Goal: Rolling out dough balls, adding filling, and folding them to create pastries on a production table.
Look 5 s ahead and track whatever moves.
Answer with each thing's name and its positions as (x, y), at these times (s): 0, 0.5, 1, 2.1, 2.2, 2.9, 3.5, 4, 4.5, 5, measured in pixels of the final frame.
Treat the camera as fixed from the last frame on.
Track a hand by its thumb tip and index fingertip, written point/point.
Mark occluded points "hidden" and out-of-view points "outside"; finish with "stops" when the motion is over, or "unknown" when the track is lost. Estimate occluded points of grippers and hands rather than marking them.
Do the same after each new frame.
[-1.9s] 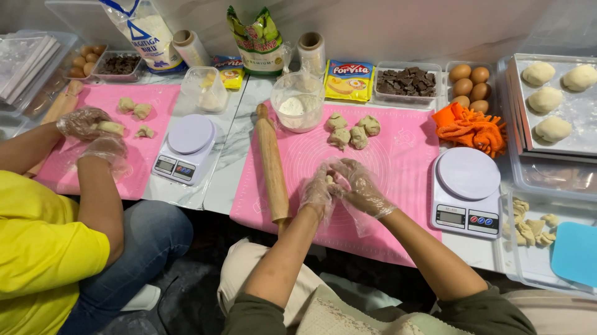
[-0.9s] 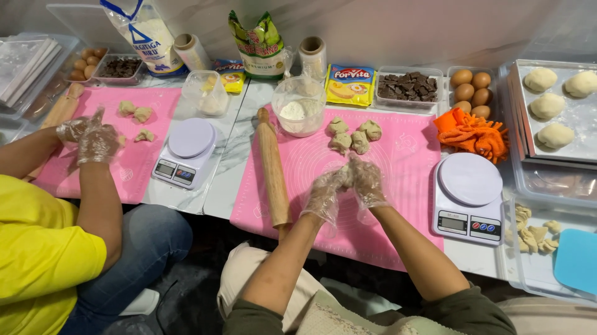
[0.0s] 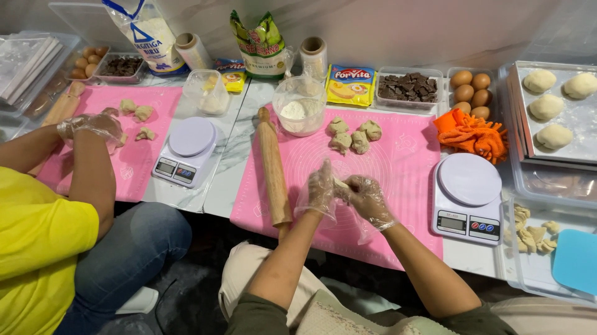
left hand: (323, 171)/(320, 161) (322, 162)/(333, 170) (322, 159)/(329, 176) (334, 165)/(343, 180) (331, 164)/(338, 180) (304, 158)/(340, 156) (327, 166)/(343, 166) (332, 164)/(348, 169) (311, 168)/(343, 175) (345, 164)/(346, 173)
right hand: (339, 190)/(339, 187) (334, 192)/(331, 185) (342, 198)/(341, 202) (338, 193)/(339, 191) (340, 194)/(338, 190) (333, 171)/(337, 169) (336, 171)/(338, 160) (368, 160)/(360, 160) (345, 166)/(354, 186) (359, 156)/(351, 158)

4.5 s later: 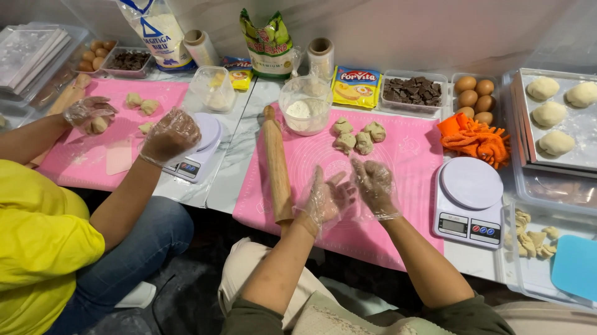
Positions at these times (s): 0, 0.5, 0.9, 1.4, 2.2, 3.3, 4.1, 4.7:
left hand: (315, 165)/(346, 174) (350, 162)/(350, 170) (320, 168)/(343, 176) (337, 167)/(349, 174) (306, 163)/(323, 171) (278, 158)/(299, 153) (354, 179)/(350, 165) (316, 160)/(314, 154)
right hand: (349, 164)/(357, 184) (364, 154)/(355, 156) (336, 181)/(341, 183) (348, 157)/(350, 153) (355, 173)/(360, 192) (342, 195)/(357, 172) (358, 142)/(379, 121) (331, 181)/(334, 164)

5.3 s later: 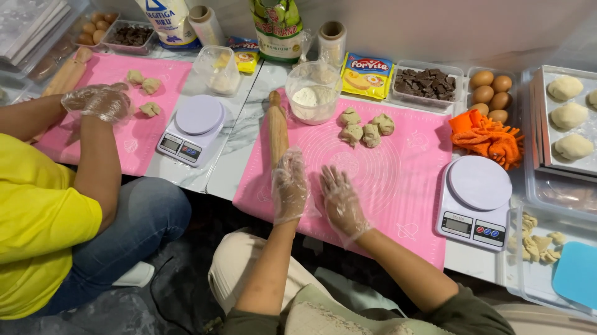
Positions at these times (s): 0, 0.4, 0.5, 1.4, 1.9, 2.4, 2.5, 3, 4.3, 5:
small piece of dough: hidden (356, 182) (356, 182) (356, 182) (356, 182) (356, 182) (356, 182) (356, 182) (343, 177) (351, 180)
left hand: (299, 161)/(296, 154) (314, 178)/(315, 176) (315, 180)/(316, 177) (324, 184)/(311, 165) (299, 204)/(301, 162) (326, 188)/(323, 168) (326, 189)/(323, 170) (329, 206)/(324, 176) (326, 192)/(320, 174) (325, 192)/(321, 174)
right hand: (320, 195)/(321, 173) (383, 158)/(379, 150) (373, 176)/(372, 163) (311, 90)/(310, 89) (300, 97)/(297, 94) (324, 100)/(320, 91) (334, 119)/(331, 111) (365, 133)/(360, 128) (361, 177)/(350, 163) (356, 171)/(358, 162)

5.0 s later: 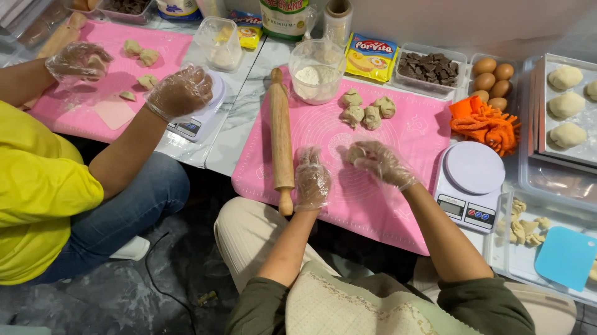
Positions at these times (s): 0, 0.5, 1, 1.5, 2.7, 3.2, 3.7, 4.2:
small piece of dough: (353, 156) (345, 158) (345, 160) (346, 162) (337, 162) stops
wooden rolling pin: (282, 136) (282, 136) (282, 136) (281, 136) (321, 143) (341, 152) stops
left hand: (324, 171)/(321, 153) (324, 170)/(323, 155) (324, 169)/(325, 157) (291, 147)/(270, 129) (311, 173)/(299, 141) (328, 169)/(330, 147) (315, 144)/(320, 144) (299, 137)/(294, 145)
right hand: (357, 150)/(359, 141) (347, 157)/(354, 153) (360, 153)/(352, 155) (349, 158)/(348, 152) (381, 134)/(387, 127) (379, 147)/(378, 134) (363, 144)/(375, 152) (352, 167)/(369, 144)

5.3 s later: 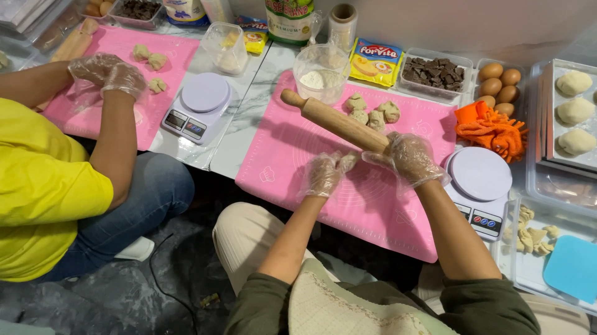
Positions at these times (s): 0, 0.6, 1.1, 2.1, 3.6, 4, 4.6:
wooden rolling pin: (359, 133) (355, 152) (354, 155) (354, 164) (354, 147) (354, 155) (351, 175)
left hand: (346, 164)/(344, 164) (317, 125)/(311, 127) (314, 133)/(309, 139) (316, 164)/(311, 155) (318, 124)/(316, 129) (279, 139)/(287, 138) (312, 174)/(307, 157)
right hand: (367, 157)/(387, 147) (367, 175)/(385, 155) (383, 155)/(391, 154) (377, 164)/(385, 160) (375, 118)/(384, 117) (372, 149)/(379, 147) (369, 183)/(380, 166)

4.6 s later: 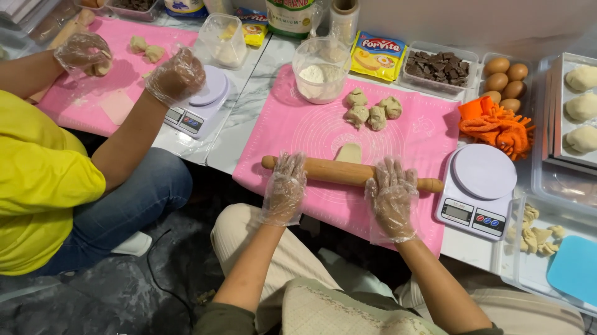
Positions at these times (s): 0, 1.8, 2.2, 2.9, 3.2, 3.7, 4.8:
wooden rolling pin: (350, 174) (352, 153) (349, 166) (353, 159) (358, 142) (356, 147) (355, 151)
left hand: (309, 172)/(305, 155) (320, 143)/(314, 127) (312, 163)/(308, 149) (316, 149)/(313, 137) (328, 118)/(321, 114) (325, 129)/(321, 121) (322, 163)/(304, 144)
right hand: (368, 182)/(379, 165) (369, 149)/(377, 131) (365, 174)/(378, 156) (365, 165)/(374, 146) (376, 129)/(383, 110) (373, 145)/(380, 123) (370, 179)/(379, 157)

